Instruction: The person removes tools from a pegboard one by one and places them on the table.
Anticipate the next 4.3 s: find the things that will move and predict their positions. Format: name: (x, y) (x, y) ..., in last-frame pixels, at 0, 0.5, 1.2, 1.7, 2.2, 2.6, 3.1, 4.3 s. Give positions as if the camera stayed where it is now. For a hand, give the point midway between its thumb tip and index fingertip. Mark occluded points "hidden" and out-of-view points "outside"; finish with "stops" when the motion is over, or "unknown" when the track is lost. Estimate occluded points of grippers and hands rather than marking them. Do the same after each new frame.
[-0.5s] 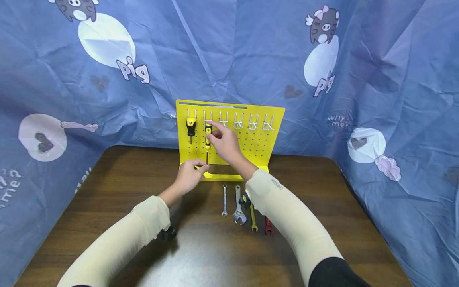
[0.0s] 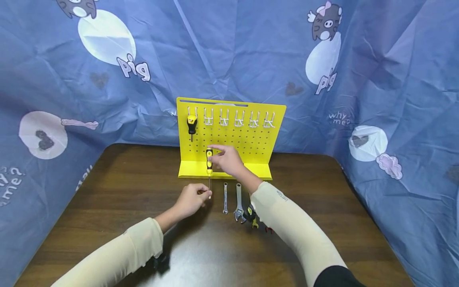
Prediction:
long yellow and black screwdriver: (209, 167) (214, 193) (215, 199) stops
left hand: (210, 192) (213, 214) (211, 215) (210, 216) (210, 212) (201, 185) (191, 145) (191, 137)
right hand: (207, 153) (212, 175) (212, 181) (212, 183) (213, 183) (212, 169) (199, 138) (190, 122)

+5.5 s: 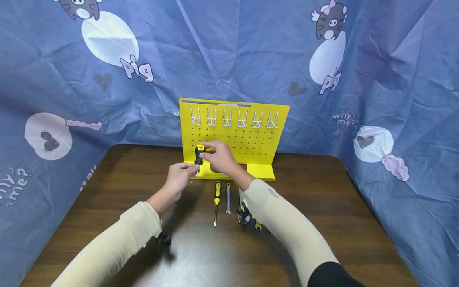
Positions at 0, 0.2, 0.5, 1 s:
stubby yellow and black screwdriver: (199, 157) (201, 171) (201, 184) (201, 191)
left hand: (198, 166) (200, 179) (200, 192) (201, 199)
right hand: (199, 149) (201, 163) (201, 175) (201, 182)

